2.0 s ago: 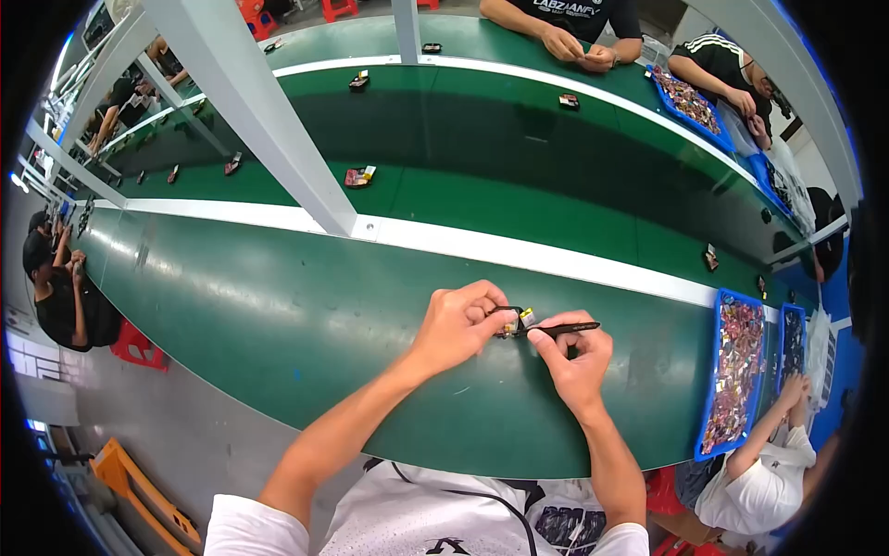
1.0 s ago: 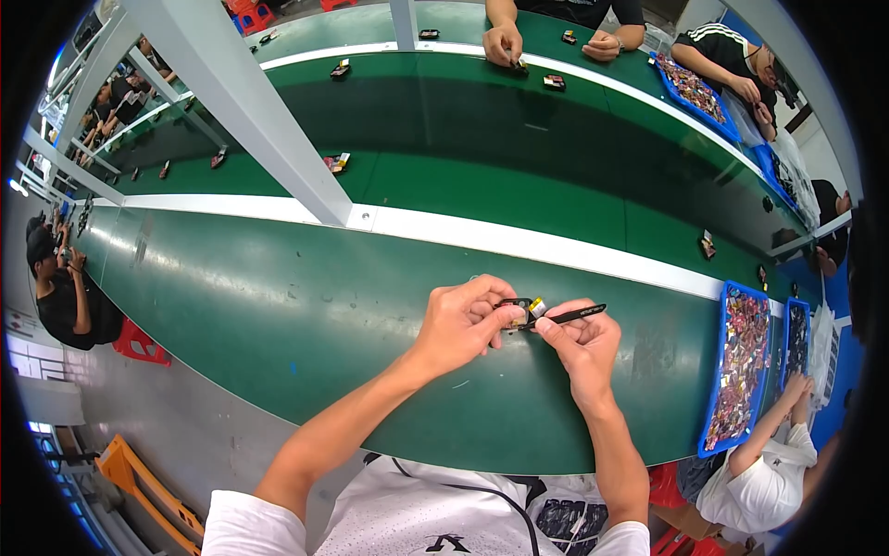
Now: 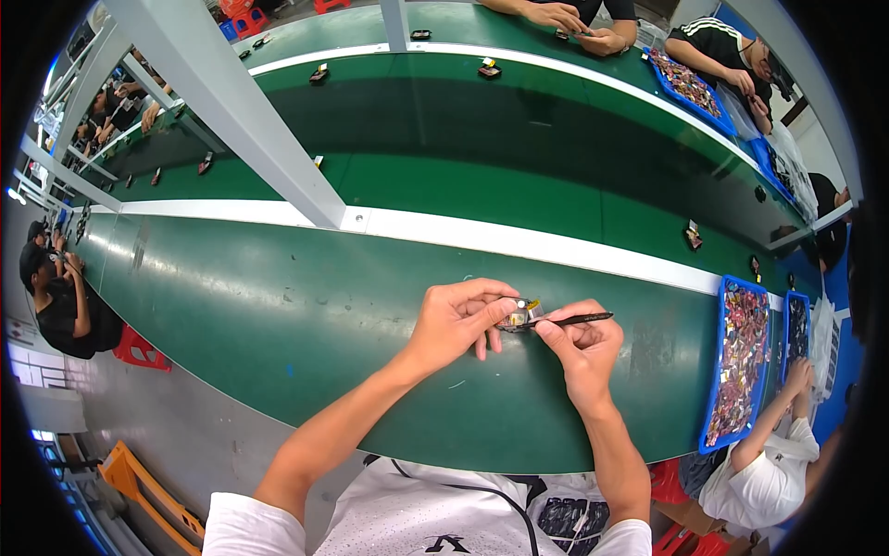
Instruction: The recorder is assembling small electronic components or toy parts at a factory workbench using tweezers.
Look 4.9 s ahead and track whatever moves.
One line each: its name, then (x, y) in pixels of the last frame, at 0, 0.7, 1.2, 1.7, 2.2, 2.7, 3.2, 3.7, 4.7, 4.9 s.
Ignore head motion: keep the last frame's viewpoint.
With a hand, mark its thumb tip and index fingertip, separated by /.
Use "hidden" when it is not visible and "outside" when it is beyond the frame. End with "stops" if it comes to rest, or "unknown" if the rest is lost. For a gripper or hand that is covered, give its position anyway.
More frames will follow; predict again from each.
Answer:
black tweezers: (575, 320) (570, 331) (571, 334) (572, 330) (569, 342) (572, 353) (554, 352) (544, 330) stops
black electronic module with battery: (518, 316) (519, 317) (521, 317) (519, 315) (521, 317) (522, 326) (507, 322) (425, 156) (392, 159) (392, 159)
black electronic module with battery: (693, 236) (693, 236) (693, 236) (693, 236) (693, 236) (693, 236) (693, 236) (693, 236) (708, 241) (733, 259)
left hand: (508, 305)/(515, 296) (505, 301)/(516, 293) (507, 305)/(517, 294) (510, 310)/(518, 295) (511, 309)/(519, 293) (517, 313)/(523, 302) (510, 314)/(516, 305) (437, 153)/(428, 150) (618, 208)/(604, 212) (601, 208)/(590, 212)
right hand: (540, 324)/(550, 316) (536, 329)/(547, 326) (537, 331)/(550, 326) (540, 329)/(552, 324) (535, 336)/(547, 331) (537, 342)/(544, 341) (531, 342)/(534, 342) (529, 325)/(541, 323) stops

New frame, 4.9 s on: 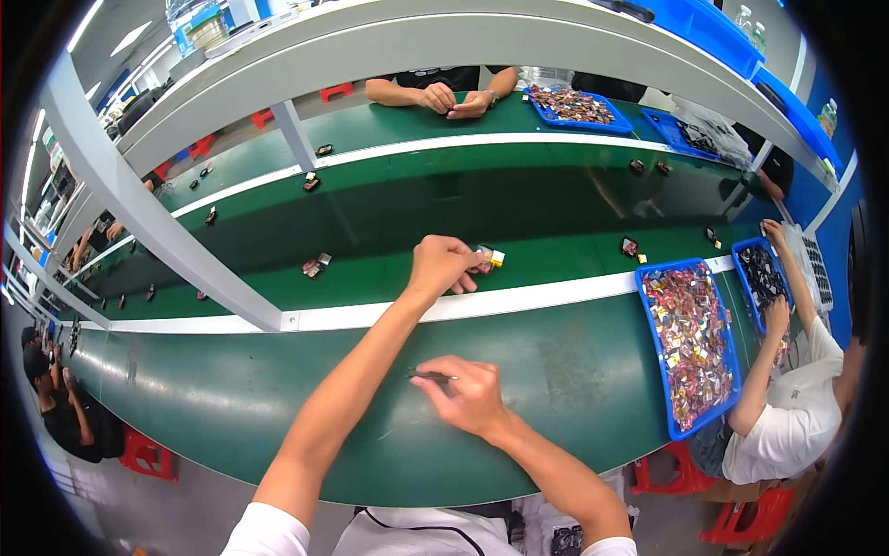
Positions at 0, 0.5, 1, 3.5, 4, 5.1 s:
black tweezers: (433, 375) (461, 357) (461, 356) (488, 355) (463, 353) (463, 357)
black electronic module with battery: (486, 259) (377, 349) (375, 353) (384, 355) (371, 344) (376, 348)
left hand: (480, 257)/(473, 264) (396, 341)/(399, 340) (405, 352)/(408, 343) (412, 359)/(413, 345) (401, 347)/(405, 342) (407, 352)/(410, 341)
right hand: (421, 377)/(428, 373) (438, 368)/(446, 358) (443, 362)/(450, 356) (462, 351)/(455, 340) (481, 328)/(450, 355) (443, 364)/(448, 356)

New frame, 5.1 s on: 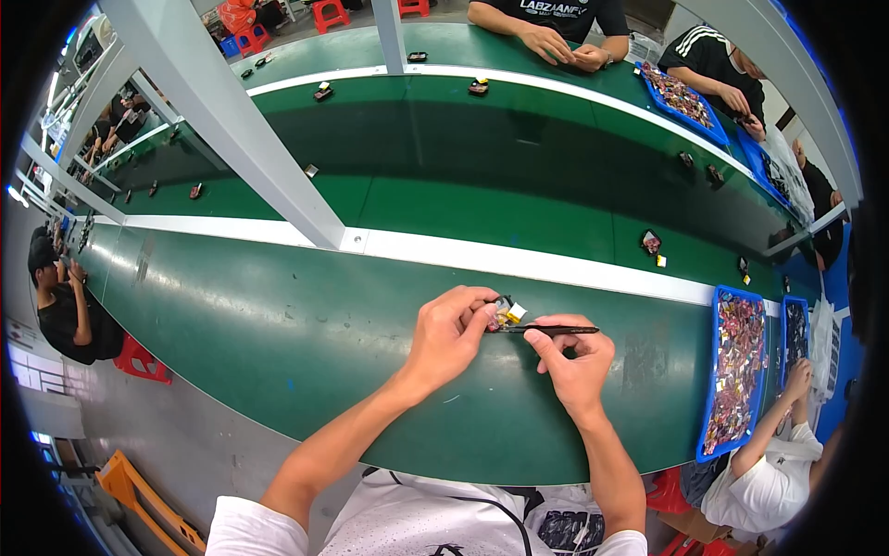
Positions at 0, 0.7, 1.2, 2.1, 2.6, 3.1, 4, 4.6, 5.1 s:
black tweezers: (554, 329) (559, 325) (560, 325) (559, 326) (560, 326) (557, 331) (562, 349) stops
black electronic module with battery: (503, 313) (509, 322) stops
left hand: (489, 308)/(494, 295) (494, 315)/(504, 303) (495, 315)/(504, 304) (496, 317)/(505, 305) (494, 319)/(506, 305) (498, 316)/(506, 315) (502, 316)/(513, 315) stops
right hand: (531, 332)/(537, 324) (530, 331)/(535, 323) (531, 332)/(536, 325) (531, 334)/(536, 327) (533, 334)/(537, 326) (530, 337)/(536, 329) (524, 347)/(531, 342) stops

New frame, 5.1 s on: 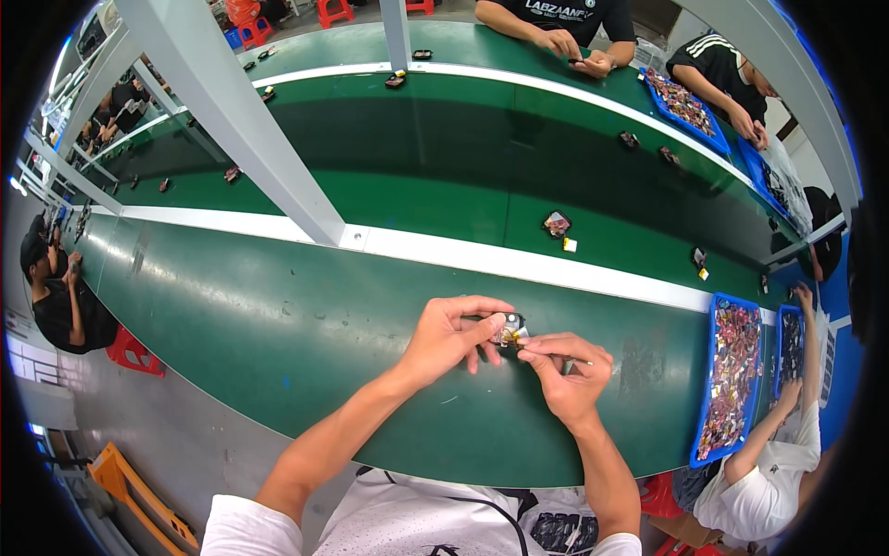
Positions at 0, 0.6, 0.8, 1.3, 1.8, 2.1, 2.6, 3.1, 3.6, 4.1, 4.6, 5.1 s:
black tweezers: (558, 356) (554, 346) (554, 349) (552, 353) (553, 361) (551, 360) (544, 365) (548, 345) (546, 338) (541, 340) (559, 332) (561, 335)
black electronic module with battery: (508, 331) (511, 331) (505, 329) (506, 330) (511, 334) (515, 338) (521, 345) (518, 317) (435, 249) (358, 187) stops
black electronic module with battery: (557, 224) (557, 224) (557, 224) (557, 224) (557, 224) (557, 224) (557, 224) (557, 224) (557, 224) (506, 230) (553, 290) (530, 344)
left hand: (501, 318)/(511, 311) (501, 325)/(511, 316) (498, 323)/(509, 312) (501, 325)/(510, 314) (503, 325)/(508, 313) (504, 325)/(508, 315) (504, 331)/(507, 317) (487, 287)/(489, 278) (417, 165)/(403, 159) (461, 208)/(454, 200) (472, 237)/(471, 236) (503, 316)/(503, 311)
right hand: (523, 349)/(531, 346) (527, 346)/(536, 339) (526, 348)/(536, 339) (522, 351)/(532, 345) (520, 353)/(528, 350) (520, 354)/(528, 351) (518, 356)/(523, 357) (526, 342)/(536, 336) (524, 337)/(535, 331) (521, 339)/(534, 334) (534, 333)/(543, 328) (535, 337)/(544, 332)

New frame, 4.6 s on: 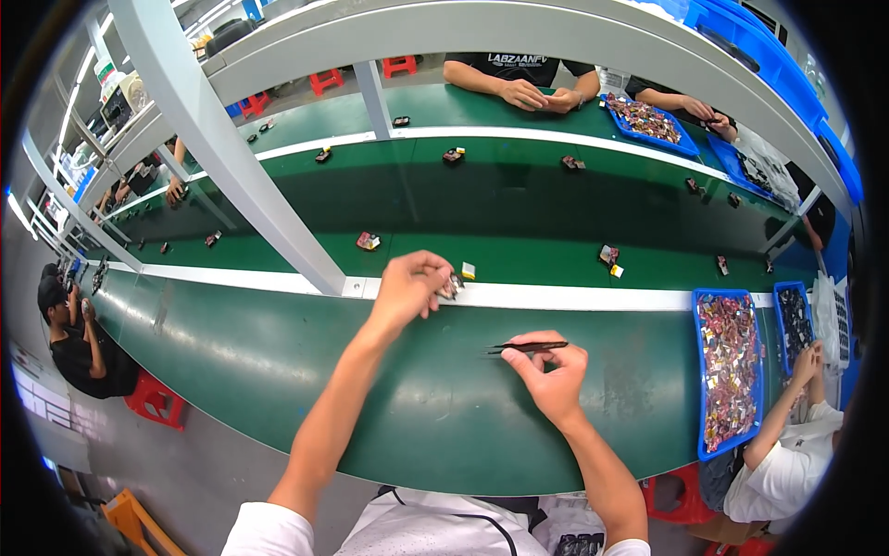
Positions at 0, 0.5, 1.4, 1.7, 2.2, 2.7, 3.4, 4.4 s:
black electronic module with battery: (451, 284) (477, 346) (475, 348) (484, 348) (489, 340) (487, 334) (485, 340) (479, 340)
left hand: (447, 275)/(447, 275) (480, 339)/(480, 335) (479, 343)/(482, 338) (482, 343)/(489, 339) (482, 345)/(496, 328) (482, 341)/(494, 323) (479, 340)/(492, 329) (475, 337)/(489, 331)

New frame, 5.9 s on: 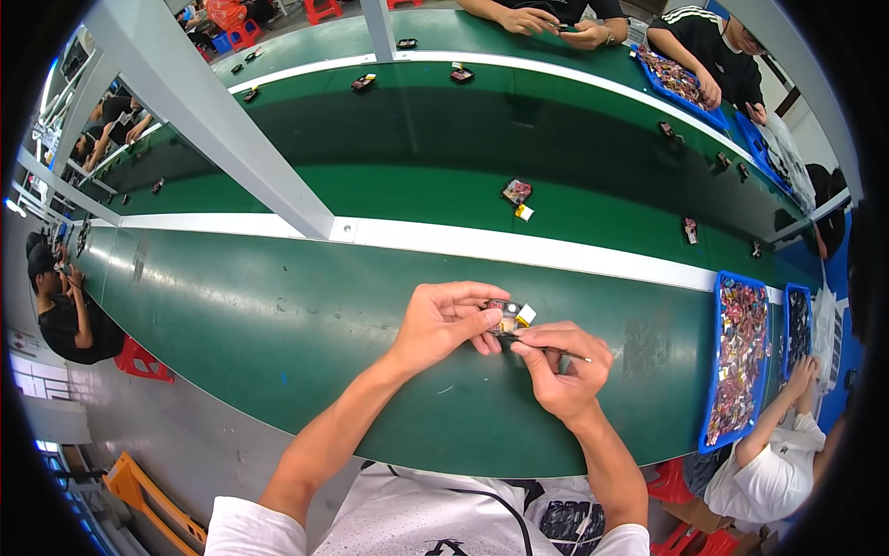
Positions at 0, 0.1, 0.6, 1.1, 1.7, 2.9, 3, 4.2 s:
black tweezers: (556, 350) (555, 350) (550, 354) (541, 355) (546, 326) (560, 316) stops
black electronic module with battery: (507, 320) (507, 318) (505, 323) (506, 336) hidden (342, 176) stops
black electronic module with battery: (517, 192) (517, 192) (517, 192) (517, 192) (517, 192) (490, 317) (491, 324) (503, 325)
left hand: (496, 314)/(508, 296) (498, 318)/(508, 295) (496, 320)/(503, 299) (493, 319)/(498, 302) (433, 142)/(417, 125) (482, 290)/(485, 284) (488, 298)/(490, 291) (503, 318)/(508, 305)
right hand: (518, 340)/(529, 338) (519, 339)/(529, 339) (515, 341)/(522, 342) (512, 343)/(517, 343) (525, 321)/(538, 316) (536, 320)/(544, 314) stops

